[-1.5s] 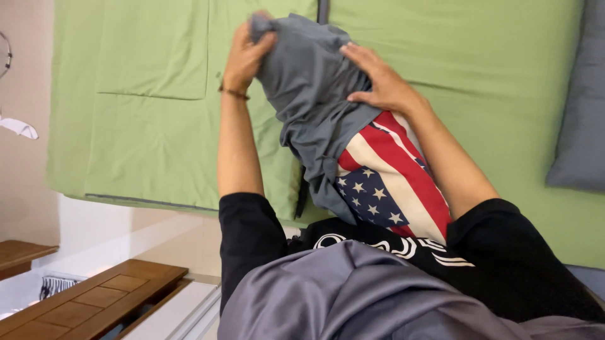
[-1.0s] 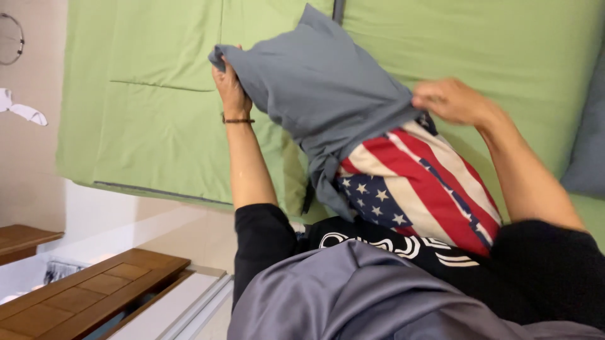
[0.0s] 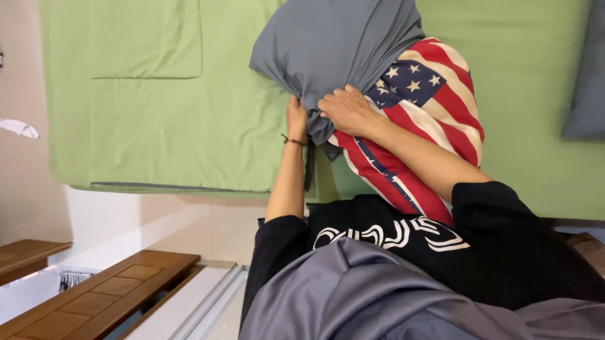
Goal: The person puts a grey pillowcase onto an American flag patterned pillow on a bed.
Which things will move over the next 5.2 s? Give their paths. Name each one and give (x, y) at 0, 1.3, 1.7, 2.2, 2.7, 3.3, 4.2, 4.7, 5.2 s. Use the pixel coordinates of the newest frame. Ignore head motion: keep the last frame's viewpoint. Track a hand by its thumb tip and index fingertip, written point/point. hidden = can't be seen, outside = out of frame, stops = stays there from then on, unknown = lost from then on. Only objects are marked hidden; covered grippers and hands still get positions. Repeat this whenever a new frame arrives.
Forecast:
grey pillowcase: (336, 52) (379, 43) (371, 43) (362, 57) (366, 63) (400, 66) (417, 65) (426, 61) (412, 70)
American flag patterned pillow: (416, 123) (418, 132) (403, 136) (399, 141) (389, 153) (421, 152) (444, 165) (434, 159) (429, 163)
left hand: (303, 96)/(300, 104) (357, 119)/(342, 115) (333, 101)/(327, 102) (335, 126)/(320, 105) (320, 85)/(327, 66) (415, 119)/(411, 110) (420, 141)/(414, 135) (366, 113)/(366, 91) (353, 134)/(355, 120)
right hand: (321, 113)/(329, 112) (444, 120)/(464, 106) (410, 164)/(413, 128) (394, 174)/(392, 131) (389, 185)/(372, 149) (400, 205)/(372, 173) (475, 135)/(472, 126) (493, 149)/(492, 149) (495, 140)/(491, 144)

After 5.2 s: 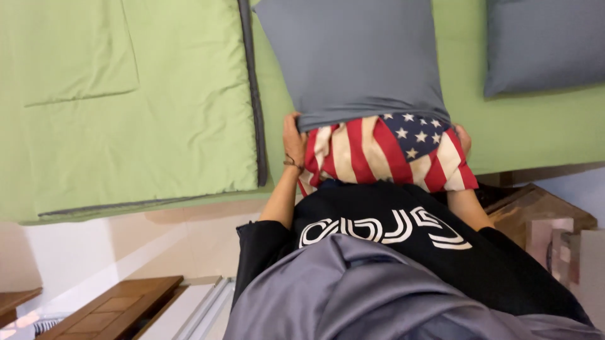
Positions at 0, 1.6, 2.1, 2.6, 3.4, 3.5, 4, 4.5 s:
grey pillowcase: (354, 57) outside (386, 46) (365, 78) (344, 1) (349, 1) (359, 4) outside
American flag patterned pillow: (383, 151) (400, 71) hidden hidden (393, 61) (401, 61) (414, 91) (414, 91)
left hand: (303, 129)/(302, 114) (306, 39)/(300, 37) (315, 21)/(304, 4) (344, 91)/(339, 77) (324, 86)/(328, 64) (319, 98)/(321, 68) (308, 81)/(312, 65) (322, 73)/(320, 55)
right hand: (445, 121)/(442, 125) (407, 96)/(390, 85) unknown

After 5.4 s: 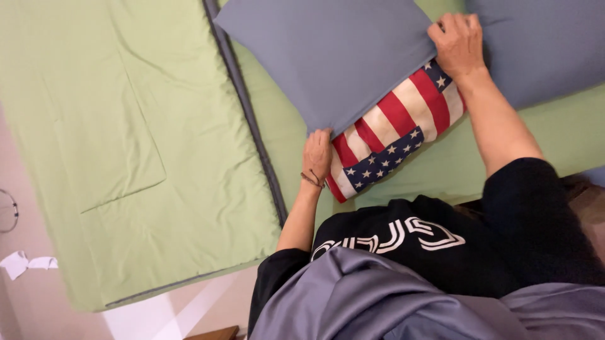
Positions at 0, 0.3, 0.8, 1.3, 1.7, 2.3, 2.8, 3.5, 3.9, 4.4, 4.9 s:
grey pillowcase: (331, 52) (342, 49) (338, 42) (345, 13) (385, 20) (345, 90) (342, 70) (375, 53) (371, 74) (368, 89) (407, 77)
American flag patterned pillow: (392, 127) (392, 127) (392, 127) (411, 117) (504, 75) (411, 90) (411, 90) (411, 90) (412, 89) (418, 91) (483, 91)
left hand: (325, 141)/(329, 129) (332, 140)/(329, 136) (334, 142)/(330, 140) (362, 139)/(342, 118) (401, 124)/(407, 109) (323, 173)/(322, 164) (323, 106)/(324, 98) (341, 132)/(336, 122) (333, 152)/(314, 147) (353, 150)/(343, 142) (406, 115)/(392, 84)
right hand: (443, 38)/(438, 38) (458, 63)/(457, 48) (468, 47)/(475, 38) (426, 28)/(427, 19) (377, 103)/(376, 82) (410, 108)/(409, 101) (404, 101)/(397, 97) (359, 119)/(357, 112) (354, 151)/(354, 138) (362, 142)/(357, 128) (418, 153)/(423, 123)

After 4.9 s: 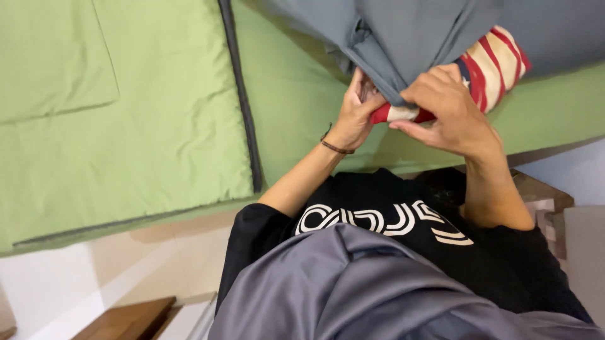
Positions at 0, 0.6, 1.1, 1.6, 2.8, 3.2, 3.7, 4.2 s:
grey pillowcase: (402, 38) outside outside outside outside outside outside outside
American flag patterned pillow: (463, 83) (433, 68) (422, 64) (442, 72) (404, 86) (406, 81) (407, 72) (390, 75)
left hand: (387, 93)/(378, 57) (370, 44)/(371, 9) (357, 46)/(335, 13) (393, 58)/(394, 17) (294, 43)/(307, 24) (315, 68)/(339, 35) (308, 23)/outside (299, 31)/outside
right hand: (394, 130)/(405, 97) (439, 29)/(436, 27) (412, 10)/(410, 16) (392, 50)/(394, 47) (344, 62)/(346, 23) (352, 41)/(348, 36) (353, 37)/(350, 29) (358, 53)/(384, 23)

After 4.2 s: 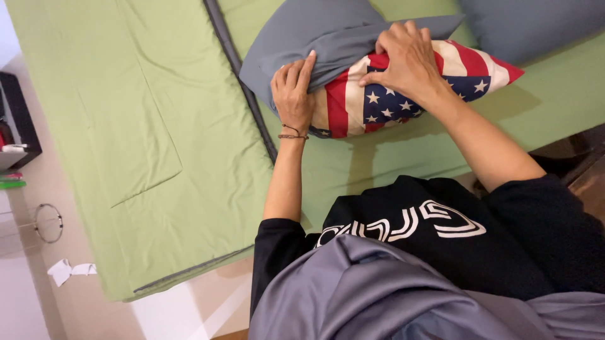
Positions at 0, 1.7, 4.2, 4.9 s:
grey pillowcase: (321, 40) (281, 38) (383, 87) (394, 93)
American flag patterned pillow: (402, 93) (386, 2) (318, 116) (318, 128)
left hand: (302, 81)/(312, 52) (276, 20)/outside (300, 156)/(280, 142) (286, 146)/(272, 129)
right hand: (362, 84)/(382, 49) outside unknown

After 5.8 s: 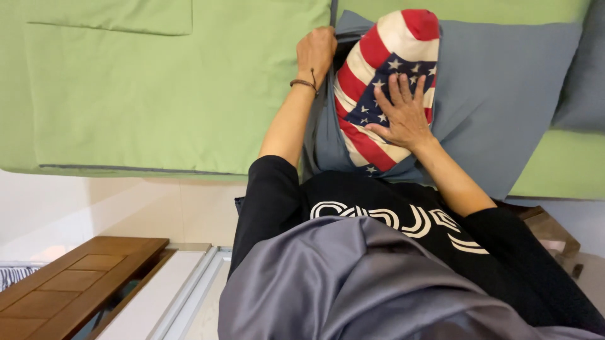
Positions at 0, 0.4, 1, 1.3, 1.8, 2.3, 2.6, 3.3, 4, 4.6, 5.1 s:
grey pillowcase: (473, 99) (455, 96) (449, 95) (461, 87) (453, 99) (446, 102) (446, 101) (439, 100) (434, 107) (430, 106) (430, 117)
American flag patterned pillow: (386, 90) (376, 88) (379, 77) (368, 93) (359, 93) (348, 94) (354, 90) (346, 91) (341, 98) (336, 99) (343, 100)
left hand: (328, 35)/(328, 38) (331, 6)/(325, 20) outside/(345, 12) (335, 4)/(336, 16) (324, 9)/(322, 22) (333, 12)/(329, 21) (335, 14)/(332, 19) (322, 9)/(318, 13) (313, 16)/(312, 22) (309, 17)/(305, 18) (304, 26)/(301, 29)
right hand: (365, 128)/(373, 89) (371, 116)/(364, 95) (414, 24)/outside (386, 56)/(393, 26) (380, 66)/(363, 34) (339, 88)/(341, 46) (325, 99)/(333, 45) (317, 86)/(325, 38) (315, 80)/(327, 48) (310, 83)/(322, 43) (322, 88)/(329, 50)

